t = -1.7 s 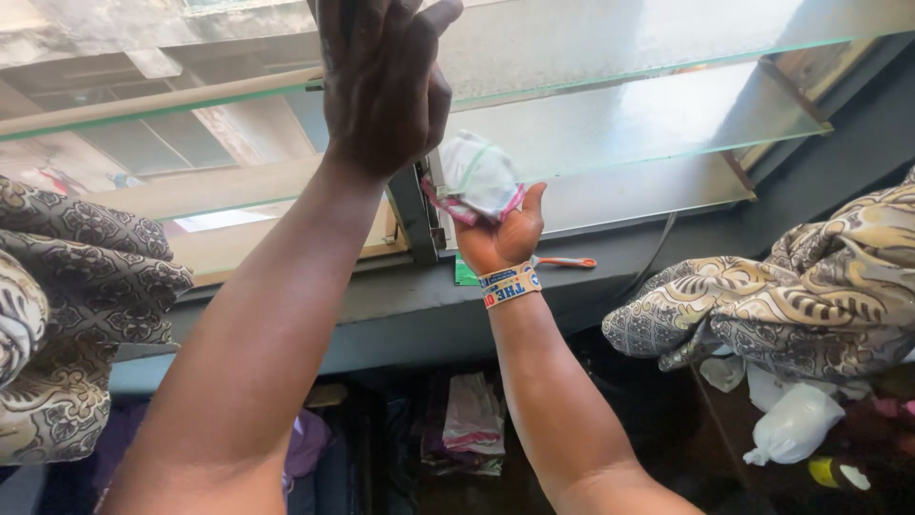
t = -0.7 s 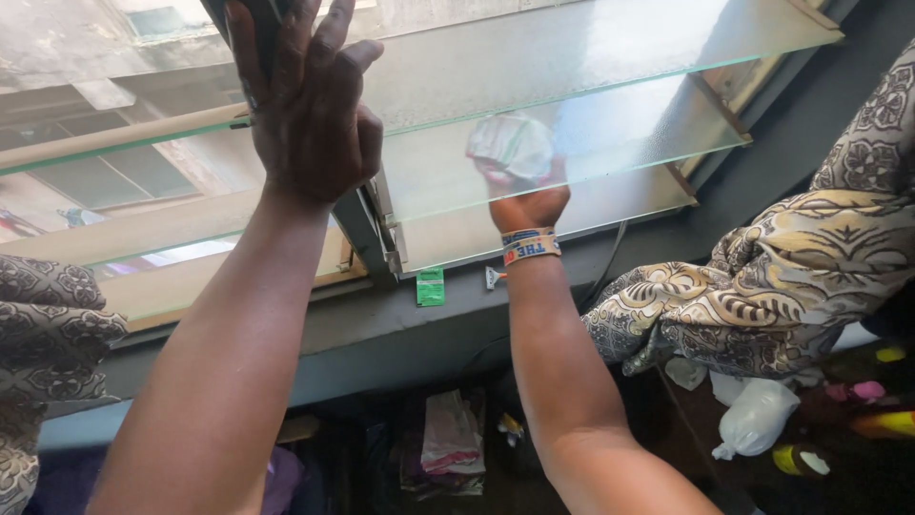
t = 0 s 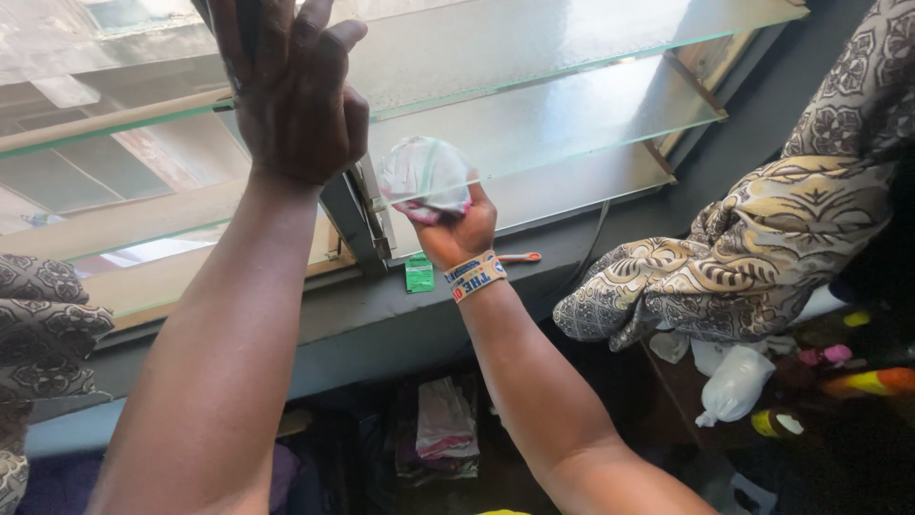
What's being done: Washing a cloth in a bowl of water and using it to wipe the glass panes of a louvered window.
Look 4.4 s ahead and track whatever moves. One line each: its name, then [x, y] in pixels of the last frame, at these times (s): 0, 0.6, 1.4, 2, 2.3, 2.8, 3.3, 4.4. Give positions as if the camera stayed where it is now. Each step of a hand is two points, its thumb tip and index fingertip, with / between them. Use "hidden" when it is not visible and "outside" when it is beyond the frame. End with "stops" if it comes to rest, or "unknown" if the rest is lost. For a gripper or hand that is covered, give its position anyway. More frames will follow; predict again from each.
white and pink cloth: [425, 179] [517, 144] [540, 178] [536, 136] [471, 156] [616, 171] [569, 137] [662, 122]
left hand: [340, 75]/[353, 33] [336, 75]/[360, 43] [357, 76]/[370, 47] [361, 86]/[379, 52] [356, 84]/[376, 50] [375, 97]/[383, 54] [391, 109]/[387, 68] [390, 107]/[392, 82]
right hand: [476, 169]/[433, 149] [572, 154]/[539, 118] [630, 176]/[554, 143] [601, 151]/[564, 110] [549, 161]/[489, 126] [708, 186]/[641, 135] [626, 140]/[597, 112] [695, 127]/[680, 95]

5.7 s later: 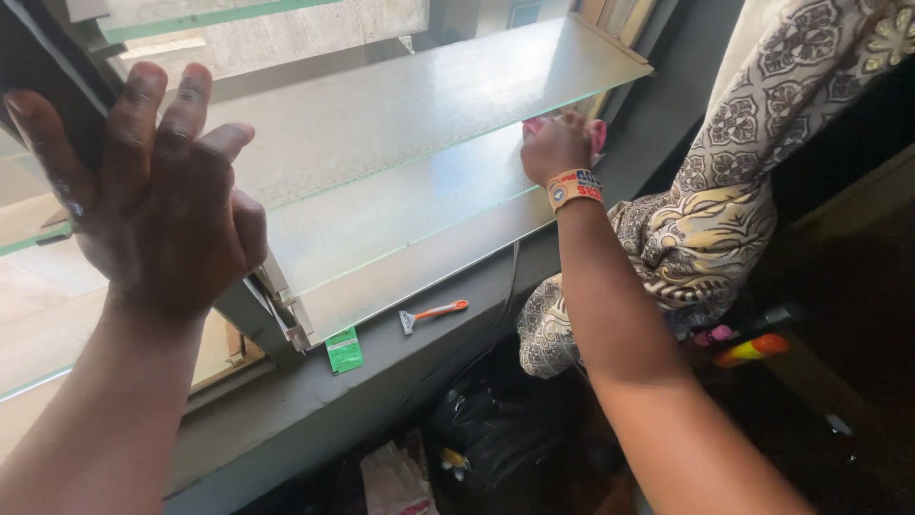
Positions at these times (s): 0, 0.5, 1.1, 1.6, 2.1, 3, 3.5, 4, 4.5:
white and pink cloth: [569, 133] [563, 120] [565, 115] [360, 195] [540, 133] [314, 187] [353, 199] [549, 119] [392, 158]
left hand: [230, 181]/[230, 140] [239, 177]/[237, 137] [245, 171]/[241, 135] [195, 162]/[218, 131] [192, 160]/[213, 123] [199, 179]/[214, 108] [195, 172]/[210, 148] [207, 165]/[231, 134] [195, 160]/[218, 131]
right hand: [533, 123]/[548, 118] [513, 128]/[517, 127] [517, 133]/[522, 124] [336, 216]/[339, 205] [495, 135]/[519, 109] [276, 218]/[261, 208] [342, 222]/[323, 195] [524, 126]/[522, 112] [366, 180]/[367, 168]

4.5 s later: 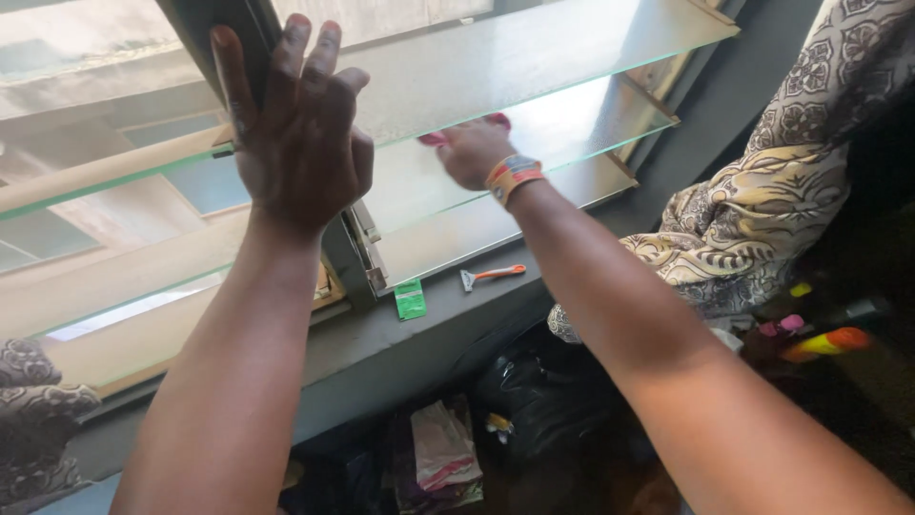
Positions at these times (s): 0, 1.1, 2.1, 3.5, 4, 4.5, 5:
white and pink cloth: [466, 130] [573, 131] [631, 105] [613, 145] [557, 147] [441, 177] hidden
right hand: [442, 149]/[441, 140] [556, 135]/[564, 113] [608, 100]/[612, 92] [600, 154]/[607, 129] [536, 154]/[537, 140] [431, 193]/[418, 173] [593, 85]/[590, 61]

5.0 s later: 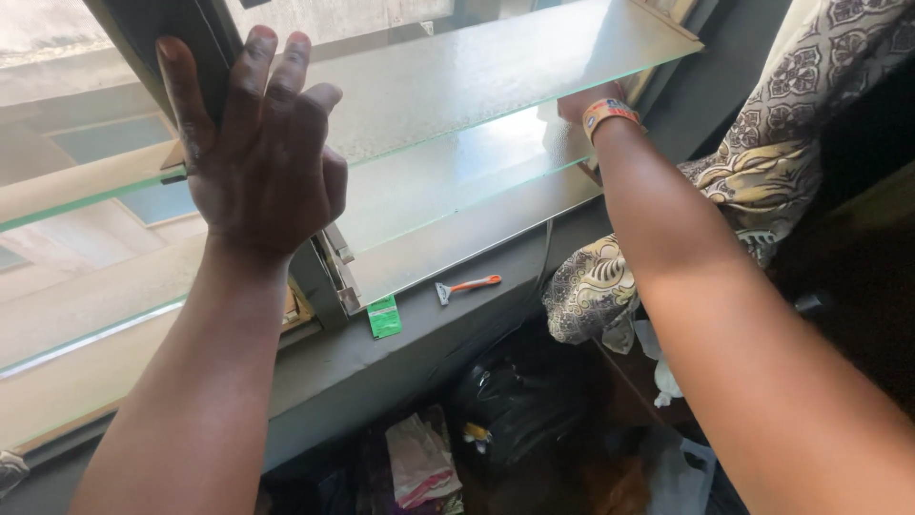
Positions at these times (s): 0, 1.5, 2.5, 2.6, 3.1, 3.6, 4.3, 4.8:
white and pink cloth: hidden [396, 256] [372, 211] [371, 204] [476, 154] [527, 136] [615, 156] [584, 145]
left hand: [300, 120]/[323, 101] [287, 140]/[304, 105] [284, 148]/[308, 105] [287, 149]/[311, 108] [293, 147]/[318, 114] [328, 158]/[331, 133] [334, 168]/[324, 148] [332, 170]/[326, 143]
right hand: [564, 83]/[560, 59] [396, 287]/[372, 258] [398, 195]/[376, 176] [394, 179]/[377, 162] [511, 148]/[496, 130] [566, 131]/[554, 121] [646, 156]/[638, 135] [560, 153]/[568, 140]

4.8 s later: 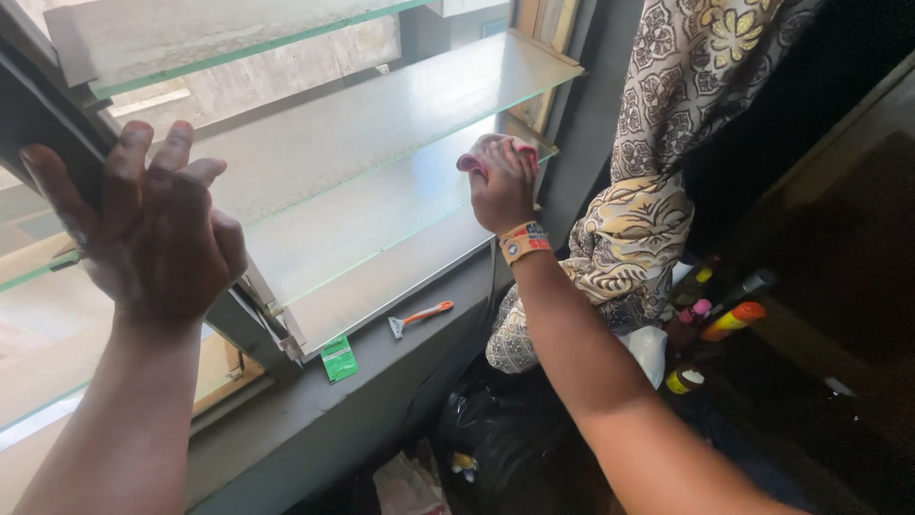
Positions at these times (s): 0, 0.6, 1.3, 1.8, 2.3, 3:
white and pink cloth: [495, 154] [494, 127] [283, 245] [509, 131] [358, 209] [502, 136]
left hand: [210, 207]/[207, 183] [181, 203]/[203, 179] [182, 196]/[193, 167] [183, 182]/[202, 161] [187, 180]/[206, 161] [195, 179]/[213, 155]
right hand: [474, 165]/[481, 152] [464, 128]/[475, 131] [273, 272]/[256, 271] [486, 142]/[489, 132] [339, 232]/[330, 215] [477, 143]/[493, 123]

